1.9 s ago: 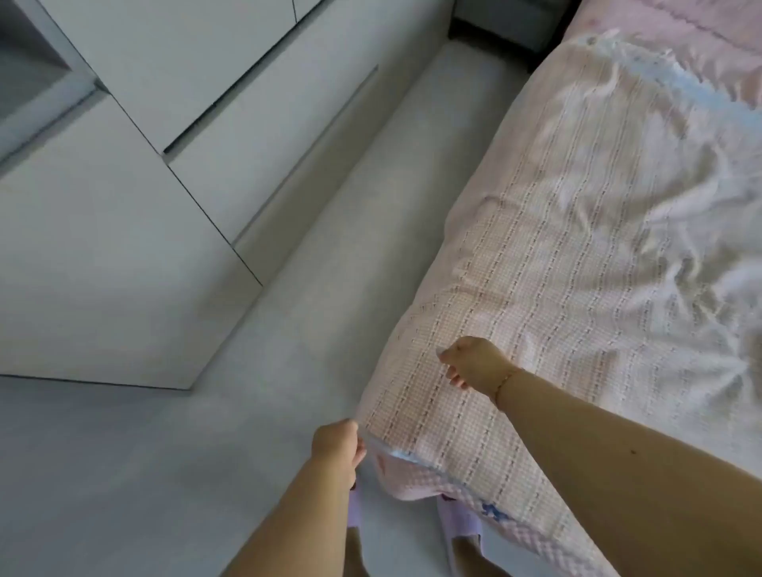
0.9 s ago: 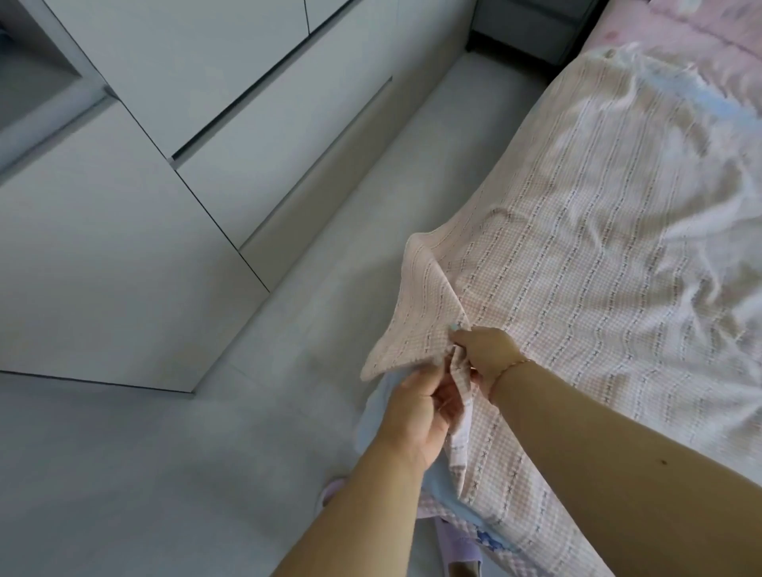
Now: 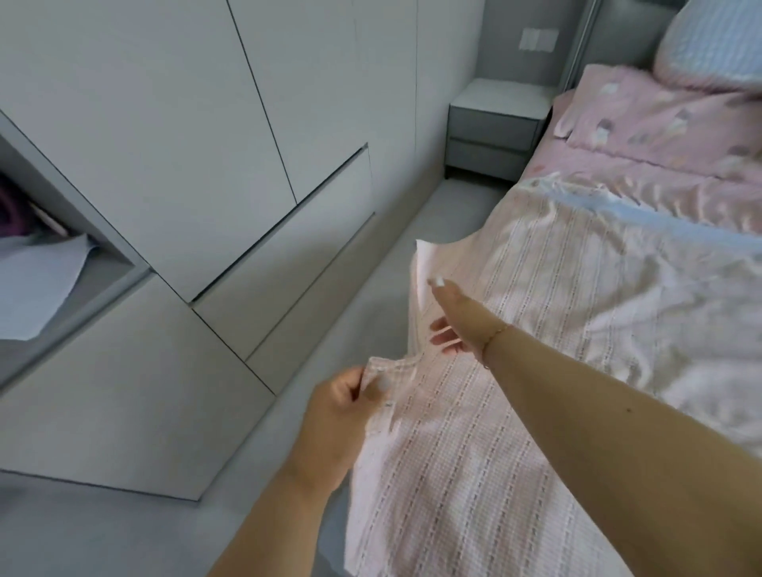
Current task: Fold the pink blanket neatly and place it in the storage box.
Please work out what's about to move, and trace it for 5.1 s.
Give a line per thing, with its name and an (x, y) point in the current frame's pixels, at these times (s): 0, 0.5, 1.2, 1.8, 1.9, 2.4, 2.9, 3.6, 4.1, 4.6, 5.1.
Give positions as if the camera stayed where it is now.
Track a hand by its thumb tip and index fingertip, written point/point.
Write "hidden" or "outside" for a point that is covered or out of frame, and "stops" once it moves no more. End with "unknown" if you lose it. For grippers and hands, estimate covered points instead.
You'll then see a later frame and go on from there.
pink striped blanket: (607, 327) (611, 323) (657, 418) (733, 474) (746, 480) outside outside outside outside outside outside
left hand: (396, 371)/(394, 391) (535, 546)/(470, 539) outside outside unknown
right hand: (433, 280)/(427, 286) (429, 386)/(455, 410) (663, 446)/(705, 455) outside outside outside unknown

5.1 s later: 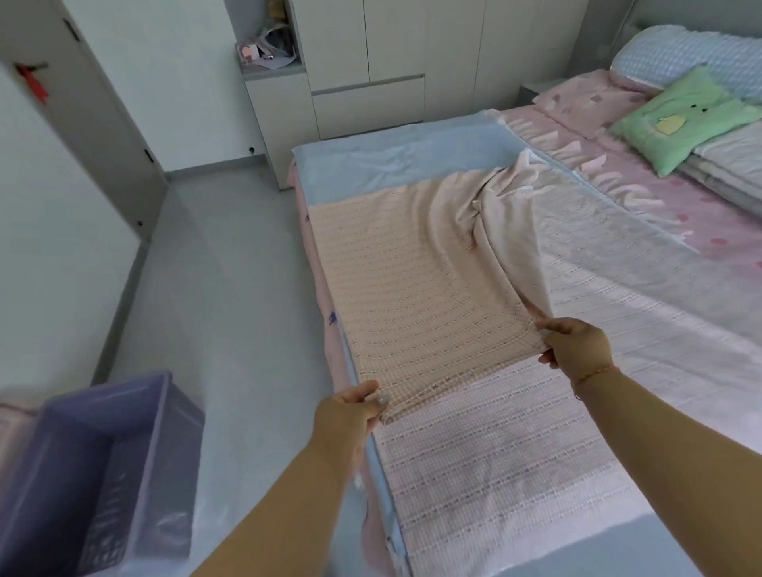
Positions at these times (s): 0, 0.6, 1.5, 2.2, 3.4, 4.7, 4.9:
pink striped blanket: (512, 321) (523, 339) (539, 350) (532, 341) (532, 341) (531, 329) (526, 329)
left hand: (386, 407)/(381, 389) (431, 532)/(414, 497) outside (555, 567)/(569, 569) (610, 335)/(584, 339) (562, 324)/(528, 322) (559, 317)/(529, 325)
right hand: (544, 333)/(536, 328) (621, 430)/(610, 423) outside (711, 522)/(696, 514) (688, 327)/(687, 329) (677, 325)/(683, 330) (680, 323)/(689, 328)

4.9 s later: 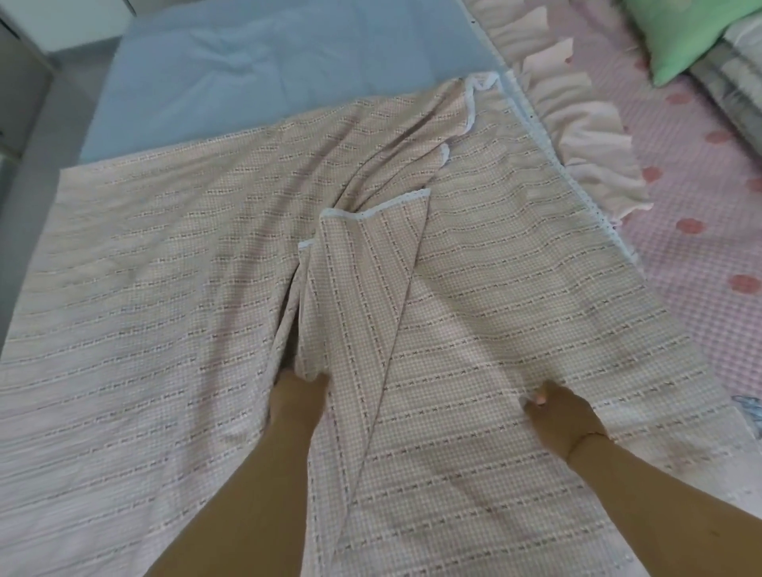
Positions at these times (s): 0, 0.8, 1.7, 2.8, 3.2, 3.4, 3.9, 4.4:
pink striped blanket: (363, 339) (355, 343) (382, 323) (391, 359) (374, 372) (390, 401) (383, 401) (381, 391)
left hand: (327, 372)/(293, 373) (443, 345)/(447, 348) (562, 359)/(546, 346) (620, 443)/(597, 425) (691, 508)/(664, 524) outside outside (608, 557)/(570, 511)
right hand: (526, 396)/(538, 406) (530, 352)/(517, 373) (579, 324)/(566, 340) (650, 335)/(658, 353) (756, 414)/(742, 423) unknown

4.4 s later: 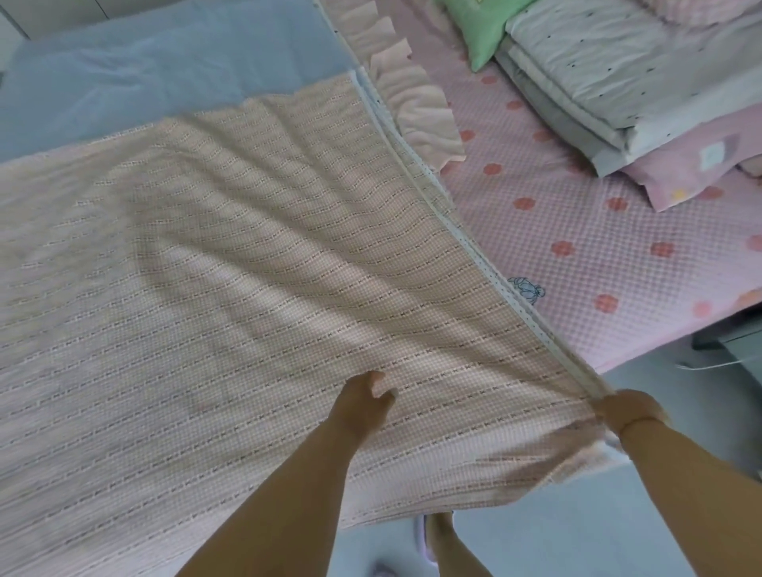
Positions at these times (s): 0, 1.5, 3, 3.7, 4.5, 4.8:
pink striped blanket: (244, 315) (283, 268) (104, 366) (64, 362) (62, 414) (76, 434)
left hand: (395, 385)/(382, 370) (354, 322)/(353, 309) outside outside outside outside
right hand: (599, 394)/(606, 409) (445, 183)/(458, 186) outside/(124, 505) (14, 497)/(63, 502) outside outside

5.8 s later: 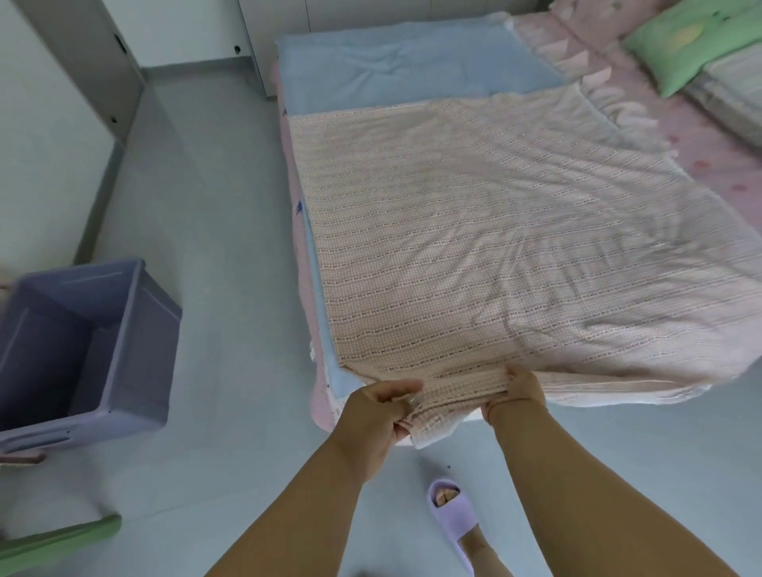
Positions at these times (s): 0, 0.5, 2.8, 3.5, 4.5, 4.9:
pink striped blanket: (500, 244) (478, 178) (414, 105) (440, 118) (484, 120) (485, 137)
left hand: (411, 408)/(425, 390) (337, 250)/(345, 232) (307, 90)/(303, 97) (409, 110)/(406, 114) (452, 98)/(455, 96) (468, 97)/(476, 94)
right hand: (492, 367)/(494, 367) (477, 207)/(479, 207) (365, 114)/(367, 107) (441, 142)/(435, 143) (531, 73)/(536, 75) (500, 103)/(501, 117)

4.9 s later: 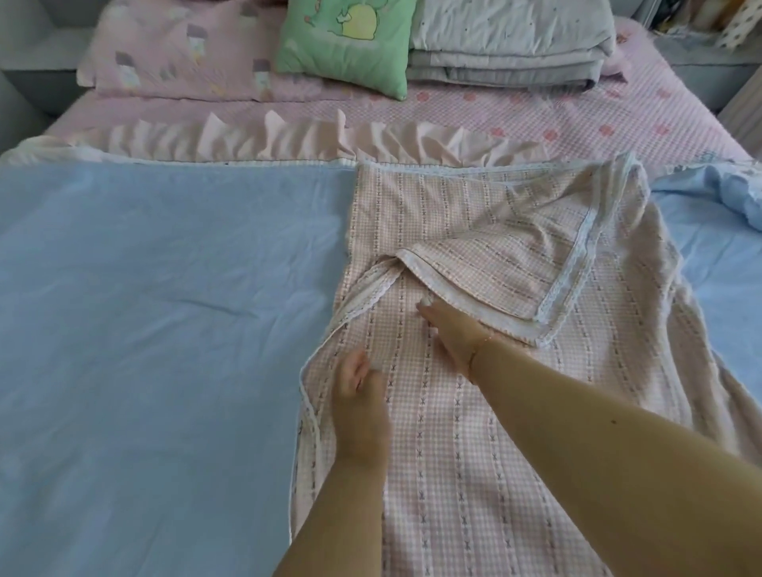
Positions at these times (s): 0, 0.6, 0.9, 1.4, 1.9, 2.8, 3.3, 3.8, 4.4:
pink striped blanket: (506, 381) (489, 320) (483, 298) (466, 266) (462, 275) (478, 276) (475, 324) (502, 392) (502, 392)
left hand: (374, 365)/(365, 340) (410, 323)/(403, 284) (408, 306)/(397, 282) (395, 282)/(389, 266) (391, 280)/(387, 266) (377, 287)/(372, 257) (342, 264)/(343, 243) (374, 400)/(346, 360) outside
right hand: (420, 303)/(420, 309) (498, 265)/(536, 295) (433, 232)/(455, 234) (387, 204)/(401, 174) (384, 210)/(406, 184) (438, 289)/(443, 262) (439, 288)/(441, 267) (587, 403)/(601, 367) outside

